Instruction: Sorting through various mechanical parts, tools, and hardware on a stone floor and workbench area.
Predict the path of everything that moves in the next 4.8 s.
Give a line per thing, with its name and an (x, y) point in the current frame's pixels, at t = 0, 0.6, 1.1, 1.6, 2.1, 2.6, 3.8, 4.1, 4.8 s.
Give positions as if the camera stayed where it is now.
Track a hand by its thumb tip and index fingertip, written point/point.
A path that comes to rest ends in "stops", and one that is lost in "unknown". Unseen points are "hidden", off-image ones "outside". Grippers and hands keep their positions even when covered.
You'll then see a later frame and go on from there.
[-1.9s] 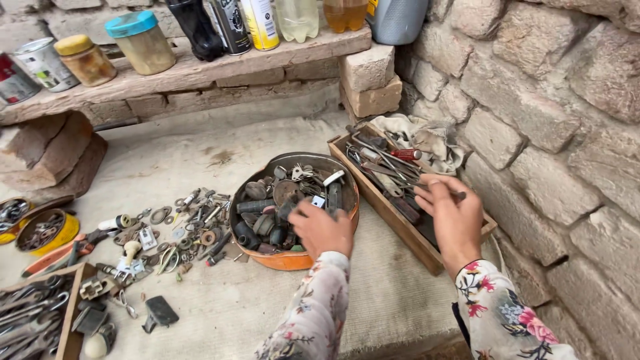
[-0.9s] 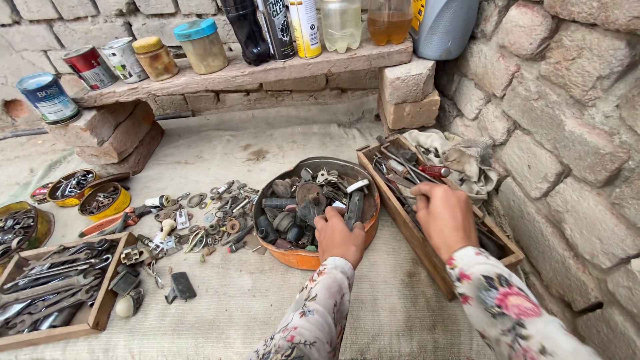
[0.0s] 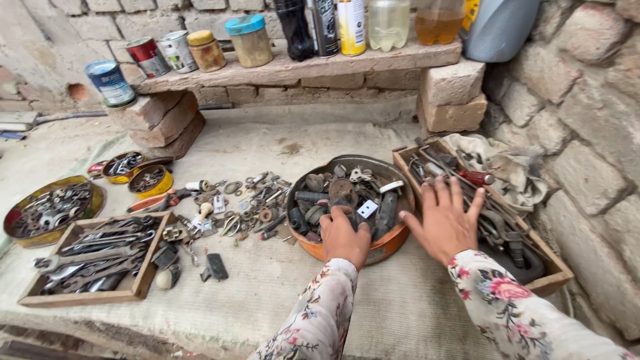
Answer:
ring linchpin: (231, 226) (231, 226) (231, 226) (231, 226) (222, 218) (214, 210) (216, 256) (211, 249) (224, 202)
flat black plastic piece: (216, 266) (219, 271) (221, 274) hidden hidden hidden (193, 287) (182, 282) (275, 206)
dark cylindrical part: (274, 223) (274, 223) (274, 223) (274, 223) hidden hidden (229, 275) (203, 293) (309, 217)
left hand: (364, 226)/(346, 211) (247, 241)/(229, 233) (232, 266)/(225, 247) (236, 209)/(235, 213) (242, 236)/(237, 225) (227, 208)/(223, 207) (220, 248)/(236, 251) (215, 244)/(227, 245) (226, 201)/(237, 200)
right hand: (402, 212)/(428, 182) (259, 236)/(262, 230) (273, 233)/(269, 220) (281, 206)/(284, 208) (271, 215)/(287, 221) (267, 218)/(278, 215) (232, 252)/(232, 257) (208, 259)/(203, 272) (318, 198)/(317, 199)

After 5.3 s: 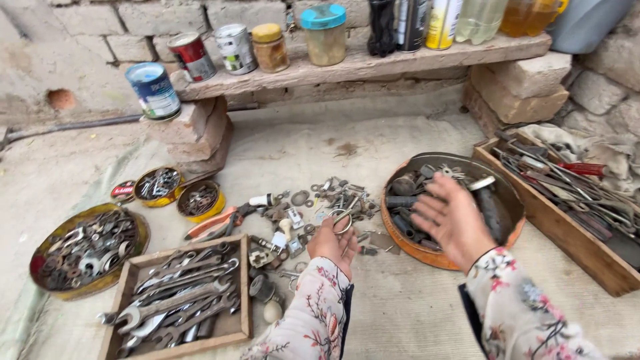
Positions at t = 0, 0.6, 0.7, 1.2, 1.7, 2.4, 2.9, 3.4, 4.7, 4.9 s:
ring linchpin: (341, 221) (137, 242) (118, 243) (114, 229) stops
square slotted metal bracket: hidden hidden hidden hidden hidden (327, 253) (341, 213) hidden (344, 206) (338, 196)
left hand: (327, 219)/(335, 218) (141, 240)/(149, 239) (126, 241)/(132, 242) (154, 243)/(163, 243) (239, 264)/(246, 259) (275, 264)/(249, 249) (288, 218)/(273, 206) (297, 223)/(291, 203) (297, 189)/(291, 183) (287, 177)/(289, 178)
right hand: (441, 175)/(430, 187) (208, 245)/(207, 250) (186, 247)/(185, 254) (198, 251)/(196, 257) (298, 285)/(307, 274) (315, 260)/(319, 248) (348, 209)/(334, 206) (301, 194)/(306, 179) (346, 188)/(332, 191) (327, 173)/(328, 187)

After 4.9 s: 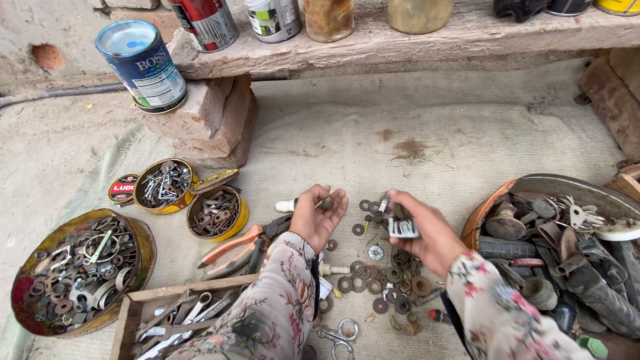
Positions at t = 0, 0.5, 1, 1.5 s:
square slotted metal bracket: (403, 228) (417, 245) (432, 264) (432, 272)
short metal bolt: (324, 203) (357, 232) hidden hidden
left hand: (329, 189)/(331, 186) (366, 239)/(351, 231) (360, 202)/(364, 203) (372, 214)/(359, 204)
right hand: (391, 194)/(388, 209) (378, 213)/(380, 199) (417, 228)/(417, 241) (418, 233)/(419, 245)

